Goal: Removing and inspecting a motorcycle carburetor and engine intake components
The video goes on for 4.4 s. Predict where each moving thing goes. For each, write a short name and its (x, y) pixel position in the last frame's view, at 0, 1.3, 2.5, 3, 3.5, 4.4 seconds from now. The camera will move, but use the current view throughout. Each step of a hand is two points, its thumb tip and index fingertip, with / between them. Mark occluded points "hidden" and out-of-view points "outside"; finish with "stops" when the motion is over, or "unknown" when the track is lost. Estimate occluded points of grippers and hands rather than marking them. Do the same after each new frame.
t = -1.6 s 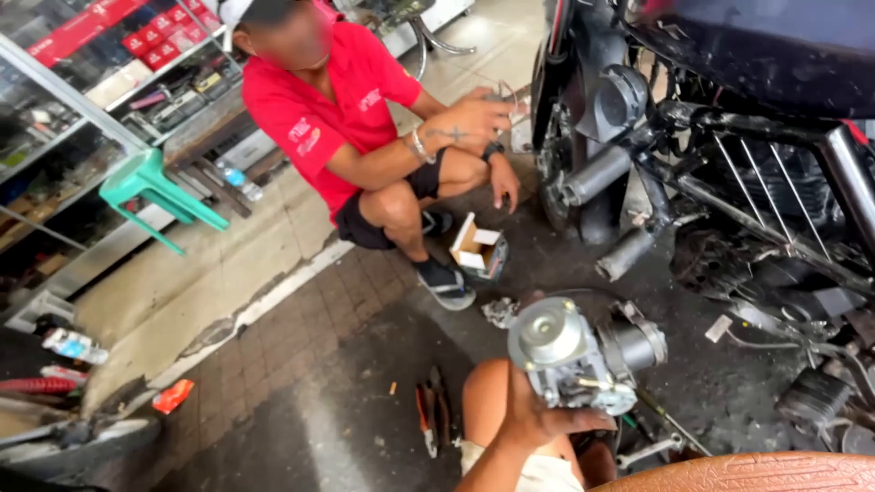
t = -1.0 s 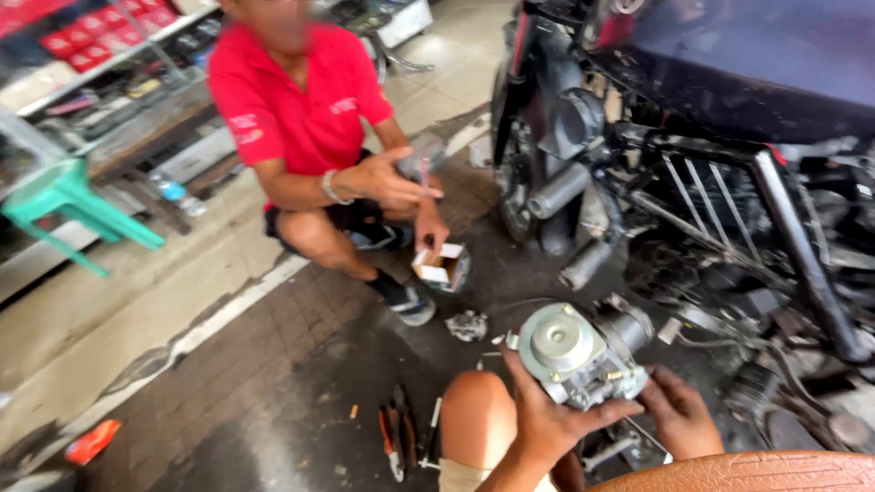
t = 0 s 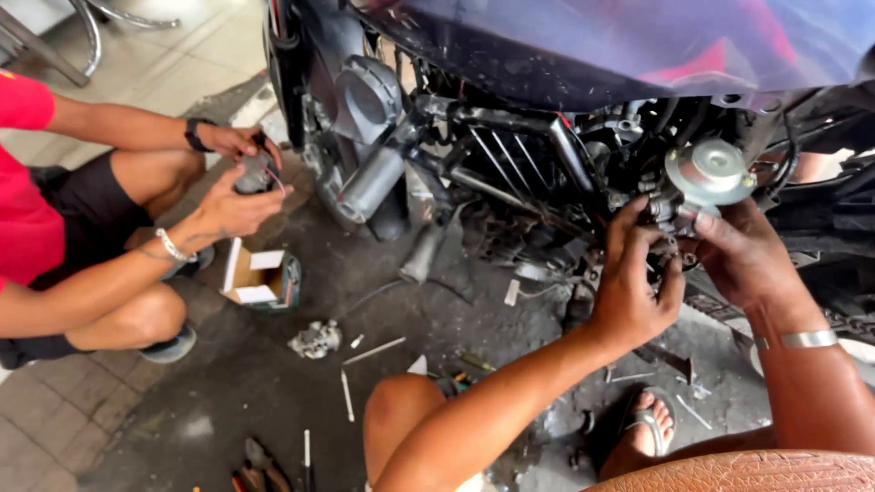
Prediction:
silver carburetor: (700, 189) (634, 133) (680, 142) (655, 128) (649, 122) (649, 133)
left hand: (672, 260)/(660, 236) (626, 143)/(602, 132) (641, 131)/(644, 139) (623, 135)/(611, 123) (614, 135)/(596, 137) (587, 270)/(591, 247)

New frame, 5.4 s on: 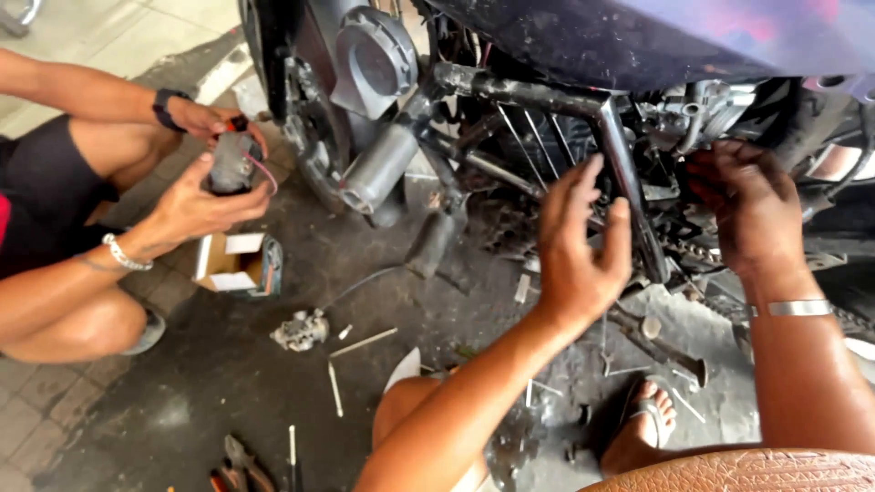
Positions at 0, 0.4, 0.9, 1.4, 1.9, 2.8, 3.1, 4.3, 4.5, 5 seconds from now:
silver carburetor: (700, 116) (704, 109) (699, 108) (703, 120) (697, 121) (700, 113) (704, 107) (714, 107) stops
left hand: (621, 206)/(599, 159) (640, 145)/(632, 125) (579, 139)/(637, 110) (614, 152)/(634, 139) (596, 171)/(617, 153) (641, 227)/(605, 193) (647, 230)/(611, 189) (661, 238)/(615, 188) (655, 239)/(610, 189) (654, 252)/(611, 198)
right hand: (721, 159)/(722, 151) (764, 103)/(724, 77) (763, 71)/(719, 50) (749, 75)/(713, 52) (757, 98)/(741, 113) (692, 106)/(718, 98) (696, 103)/(714, 79) (712, 111)/(720, 102) (702, 109)/(716, 94) (712, 113)/(724, 93)

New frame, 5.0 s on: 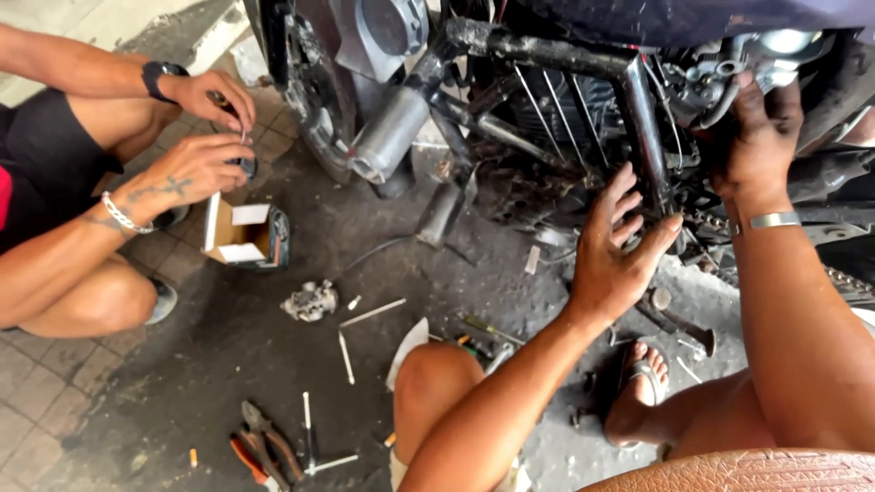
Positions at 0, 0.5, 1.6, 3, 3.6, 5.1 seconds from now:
silver carburetor: (745, 71) (765, 117) (559, 250) (591, 252) (600, 238) (571, 240)
throttle cable with metal elbow: (667, 109) (667, 109) (667, 109) (679, 122) (685, 122) (676, 123)
left hand: (673, 225)/(629, 168) (681, 220)/(635, 172) (562, 297)/(522, 209) (564, 277)/(559, 243) (596, 271)/(576, 214) (565, 268)/(550, 214)
right hand: (741, 75)/(755, 53) (759, 126)/(773, 108) (680, 259)/(674, 261) (692, 172)/(677, 162) (680, 176)/(675, 177) (653, 179)/(661, 174)

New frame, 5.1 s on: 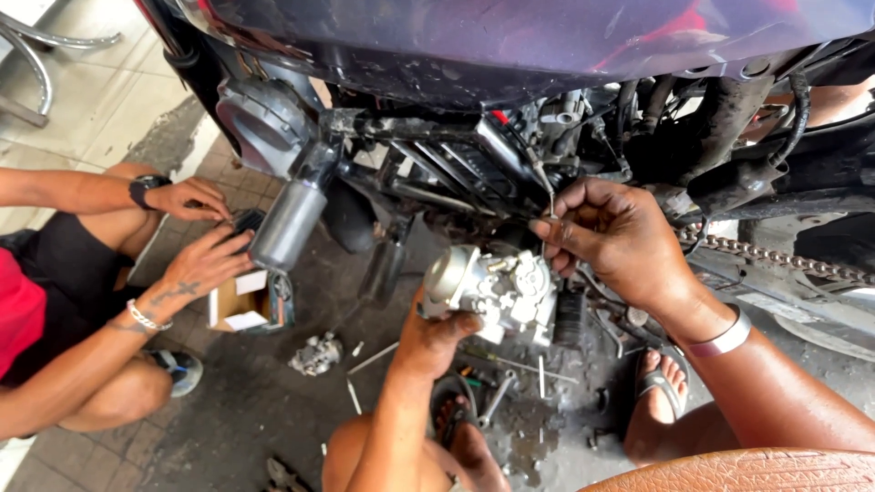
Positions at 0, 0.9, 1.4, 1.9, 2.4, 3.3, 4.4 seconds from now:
silver carburetor: (492, 290) (496, 284) (495, 282) (487, 284) (487, 275) (478, 258) (475, 254)
left hand: (487, 321)/(471, 265) (467, 301)/(472, 275) (482, 304)/(474, 261) (464, 292)/(463, 267) (452, 285)/(469, 256) (455, 284)/(447, 244) (475, 241)/(432, 222)
right hand: (537, 229)/(548, 221) (545, 220)/(550, 205) (531, 245)/(541, 209) (532, 263)/(533, 249) (540, 227)/(550, 242) (534, 218)/(544, 228) (520, 221)/(521, 221)

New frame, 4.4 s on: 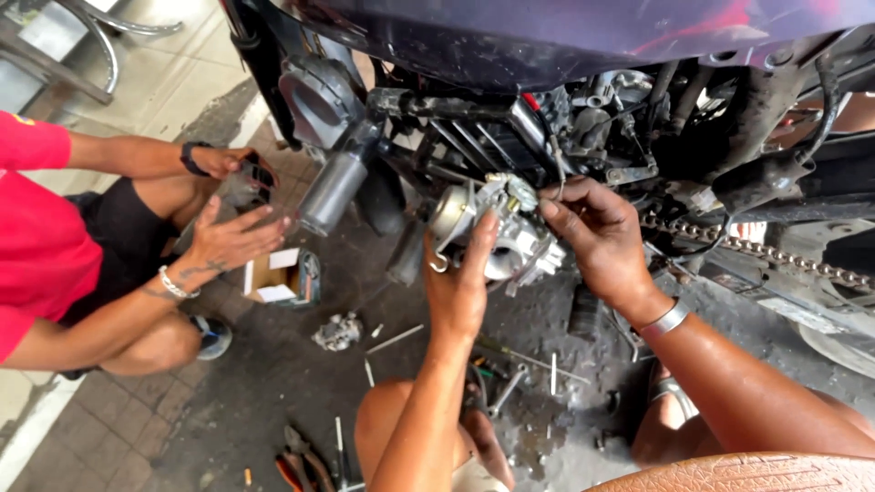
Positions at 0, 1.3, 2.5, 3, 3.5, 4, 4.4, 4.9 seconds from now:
silver carburetor: (499, 232) (519, 234) (515, 235) (510, 235) (506, 234) (505, 233) (509, 230) (532, 237)
throttle cable with metal elbow: (558, 161) (549, 166) (545, 168) (545, 164) (544, 162) (543, 161) (541, 152) (547, 152)
left hand: (501, 218)/(461, 202) (543, 166)/(513, 218) (537, 179)/(512, 234) (536, 172)/(509, 229) (529, 181)/(508, 203) (537, 175)/(508, 223) (537, 171)/(509, 200) (565, 241)/(482, 171)
right hand: (544, 204)/(546, 204) (573, 218)/(559, 194) (561, 205)/(552, 194) (560, 205)/(553, 191) (561, 191)/(556, 177) (560, 179)/(546, 175) (546, 168)/(544, 177) (548, 172)/(553, 182)

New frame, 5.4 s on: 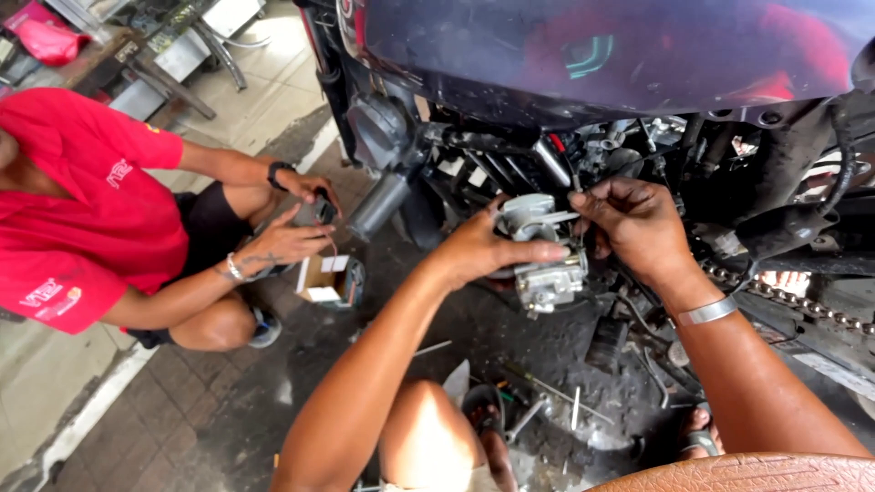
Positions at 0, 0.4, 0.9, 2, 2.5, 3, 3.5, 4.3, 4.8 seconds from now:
silver carburetor: (541, 254) (540, 250) (556, 260) (563, 269) (563, 263) (564, 260) (567, 258) (568, 263) (563, 255)
throttle cable with metal elbow: (574, 180) (578, 183) (585, 190) stops
left hand: (555, 251)/(527, 217) (559, 260)/(541, 215) (570, 259)/(556, 214) (544, 264)/(562, 251) (548, 269)/(555, 216) (553, 294)/(554, 208) (551, 297)/(550, 209) (539, 287)/(568, 232) (526, 269)/(567, 236)
right hand: (575, 196)/(578, 210) (580, 192)/(580, 211) (607, 198)/(592, 212) (607, 283)/(601, 242) (601, 272)/(598, 234) (606, 272)/(618, 216) (598, 269)/(607, 222) (616, 285)/(606, 238) (614, 274)/(599, 225)

